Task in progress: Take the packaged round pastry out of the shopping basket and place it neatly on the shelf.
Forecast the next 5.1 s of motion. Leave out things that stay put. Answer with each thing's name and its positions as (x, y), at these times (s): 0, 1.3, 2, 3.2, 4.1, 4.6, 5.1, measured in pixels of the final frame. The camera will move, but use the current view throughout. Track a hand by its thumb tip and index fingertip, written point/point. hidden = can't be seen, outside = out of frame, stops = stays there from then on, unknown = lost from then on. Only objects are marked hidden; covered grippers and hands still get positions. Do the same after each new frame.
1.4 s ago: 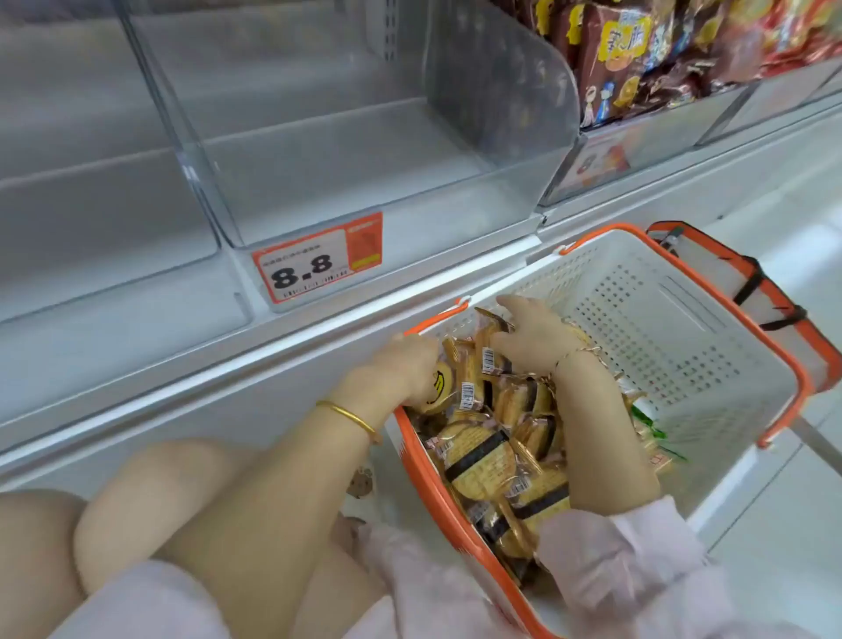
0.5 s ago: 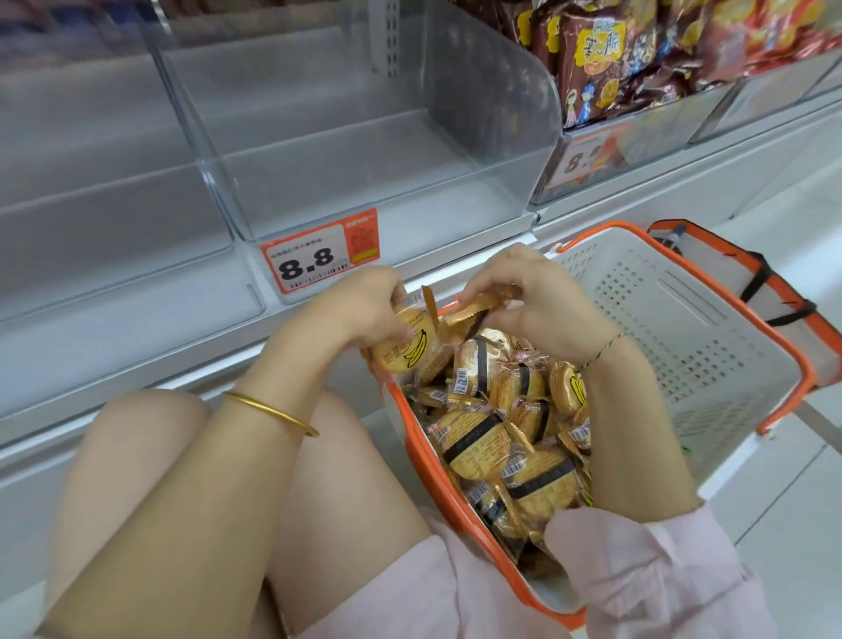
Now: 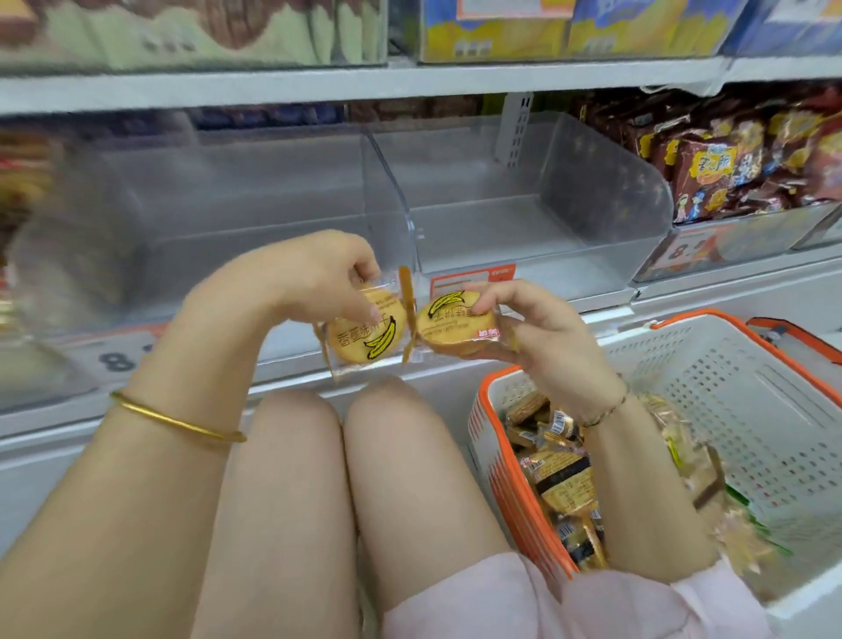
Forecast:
packaged round banana pastry: (367, 328) (146, 325) (153, 348) (151, 389) stops
packaged round banana pastry: (457, 323) (224, 326) (227, 335) (230, 374) (231, 373) (228, 372) (236, 372)
left hand: (381, 316)/(375, 285) (117, 307)/(146, 292) (171, 336)/(176, 323) (150, 374)/(176, 350) (140, 387)/(162, 360) (138, 383)/(157, 360) (153, 385)/(163, 350)
right hand: (491, 333)/(473, 316) (199, 299)/(182, 290) (188, 300)/(194, 311) (215, 364)/(226, 350) (196, 326)/(229, 350) (208, 325)/(217, 346) (210, 325)/(207, 340)

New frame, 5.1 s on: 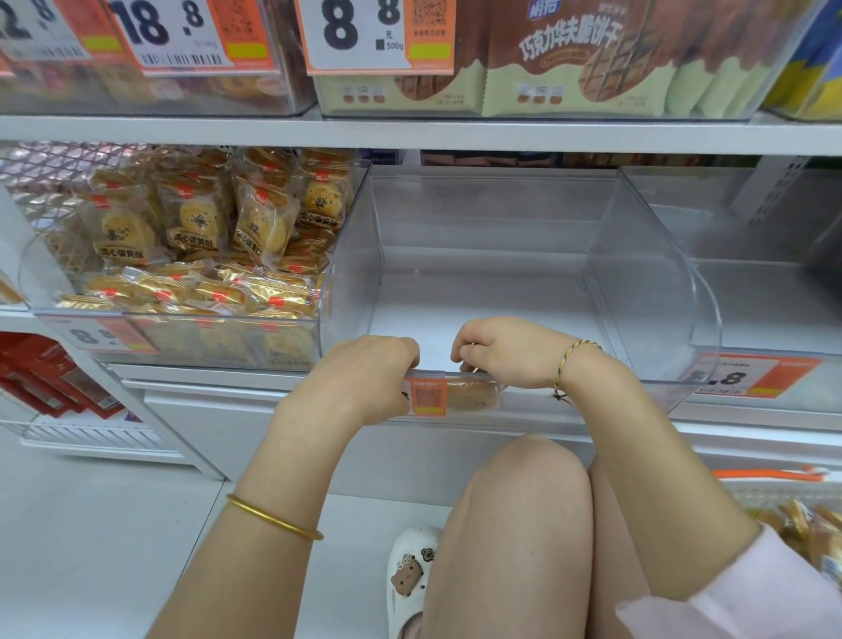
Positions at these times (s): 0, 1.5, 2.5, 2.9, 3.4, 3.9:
packaged round banana pastry: hidden outside (611, 309) (426, 272) (393, 354) (397, 366)
packaged round banana pastry: hidden outside (743, 336) (505, 290) (469, 354) (451, 365)
left hand: (407, 389)/(414, 357) (805, 539)/outside (559, 272)/(571, 261) (407, 271)/(425, 230) (392, 347)/(412, 332) (386, 340)/(412, 347)
right hand: (462, 346)/(449, 357) outside/(810, 483) (683, 335)/(690, 294) (515, 295)/(503, 278) (492, 347)/(467, 339) (486, 354)/(458, 360)

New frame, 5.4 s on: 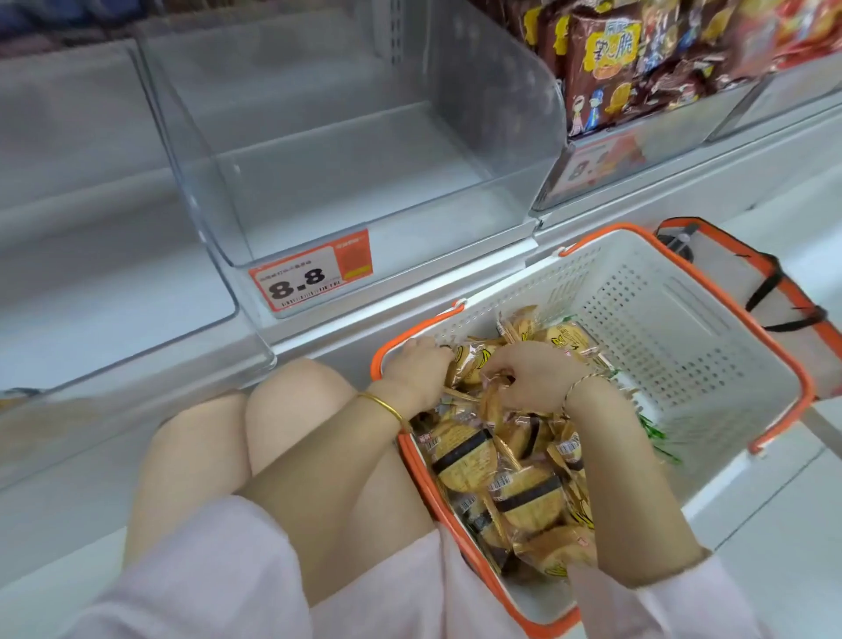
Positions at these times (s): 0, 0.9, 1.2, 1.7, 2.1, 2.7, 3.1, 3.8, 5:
packaged round banana pastry: (454, 366) (5, 301) outside outside outside outside outside outside outside
packaged round banana pastry: (496, 389) (207, 331) outside outside outside outside outside outside outside
left hand: (430, 379)/(449, 364) (91, 243)/(43, 227) outside outside outside outside outside outside outside
right hand: (496, 386)/(481, 378) (260, 322)/(227, 289) outside outside outside outside outside outside outside

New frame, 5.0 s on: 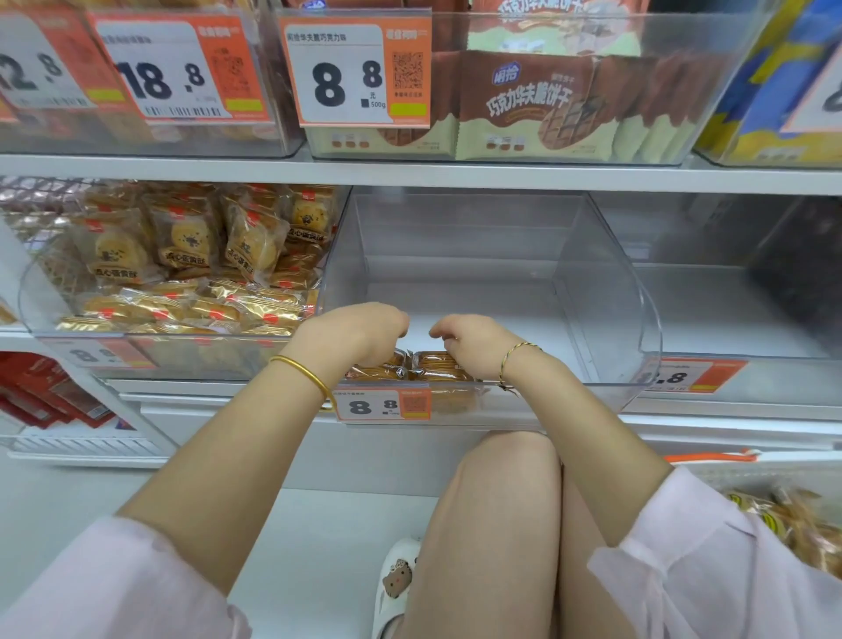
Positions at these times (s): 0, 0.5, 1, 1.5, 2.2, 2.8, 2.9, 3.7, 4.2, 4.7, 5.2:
packaged round banana pastry: hidden (789, 609) (761, 608) (798, 571) (689, 436) (411, 297) (407, 312) (394, 343) stops
packaged round banana pastry: hidden hidden outside outside (761, 460) (495, 294) (468, 309) (434, 340) stops
left hand: (378, 337)/(398, 327) (716, 428)/(740, 430) (756, 582)/(795, 584) (784, 566)/(812, 562) (649, 406)/(707, 390) (396, 292)/(409, 274) (385, 302)/(396, 288) (371, 326)/(389, 328) stops
right hand: (450, 334)/(429, 328) (801, 456)/(774, 431) outside outside (749, 430)/(748, 400) (503, 282)/(480, 259) (475, 298)/(449, 284) (439, 333)/(427, 324) (437, 331)/(426, 320) (458, 335)/(429, 332) (456, 332)/(425, 318)

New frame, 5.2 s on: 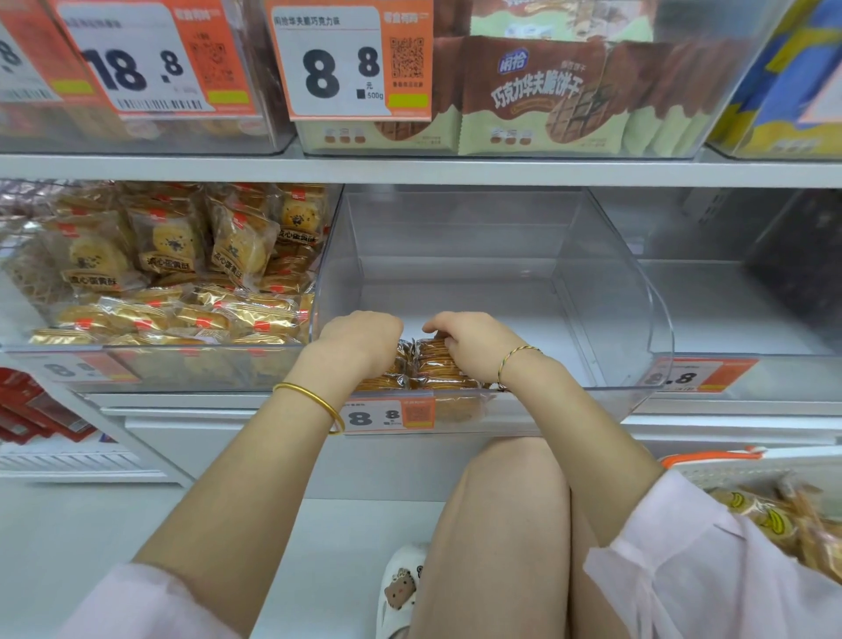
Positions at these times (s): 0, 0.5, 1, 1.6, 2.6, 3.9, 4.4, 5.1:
packaged round banana pastry: hidden hidden (774, 597) (752, 601) (413, 287) (405, 331) (387, 334) (387, 334)
packaged round banana pastry: hidden hidden outside (828, 549) (455, 301) (430, 336) (440, 336) (440, 336)
left hand: (370, 334)/(391, 327) (404, 329)/(421, 314) (757, 502)/(772, 497) (750, 596)/(747, 565) (377, 282)/(395, 277) (406, 322)/(397, 316) (681, 390)/(684, 375) (733, 532)/(744, 520)
right hand: (458, 335)/(424, 321) (476, 326)/(452, 300) outside outside/(811, 527) (463, 297)/(459, 277) (435, 325)/(423, 305) (726, 405)/(688, 359) outside

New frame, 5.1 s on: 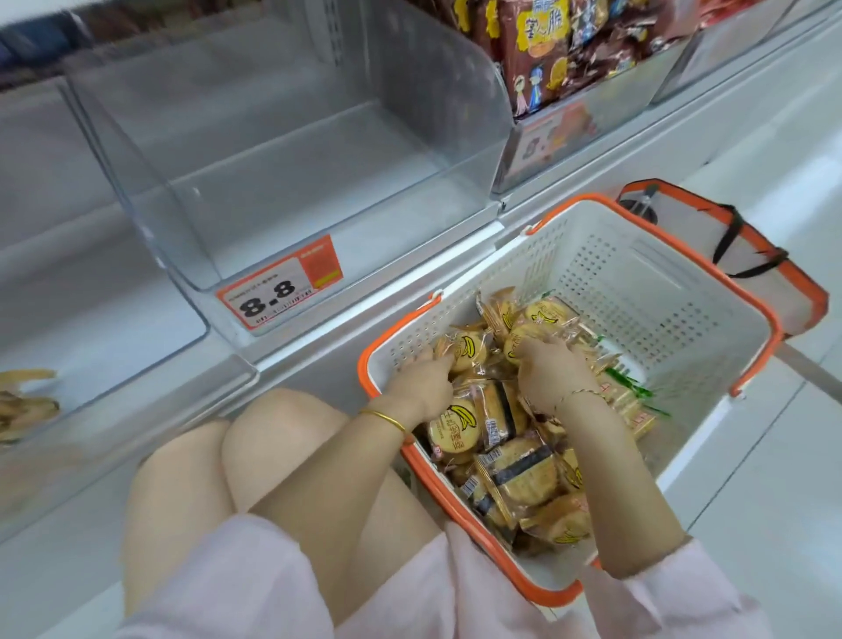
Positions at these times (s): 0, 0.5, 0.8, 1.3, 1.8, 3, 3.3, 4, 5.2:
packaged round banana pastry: (445, 353) (432, 335) (406, 342) (373, 359) (166, 416) outside outside outside outside
packaged round banana pastry: (524, 344) (506, 331) (488, 350) (460, 366) (318, 370) outside outside outside outside
left hand: (440, 380)/(453, 359) (413, 352)/(433, 318) (403, 343)/(394, 332) (375, 322)/(364, 321) (232, 332)/(221, 328) outside outside outside (250, 378)/(297, 338)
right hand: (539, 371)/(516, 350) (528, 340)/(504, 302) (511, 341)/(490, 326) (467, 344)/(459, 324) (353, 400)/(316, 353) outside outside outside (381, 323)/(331, 293)

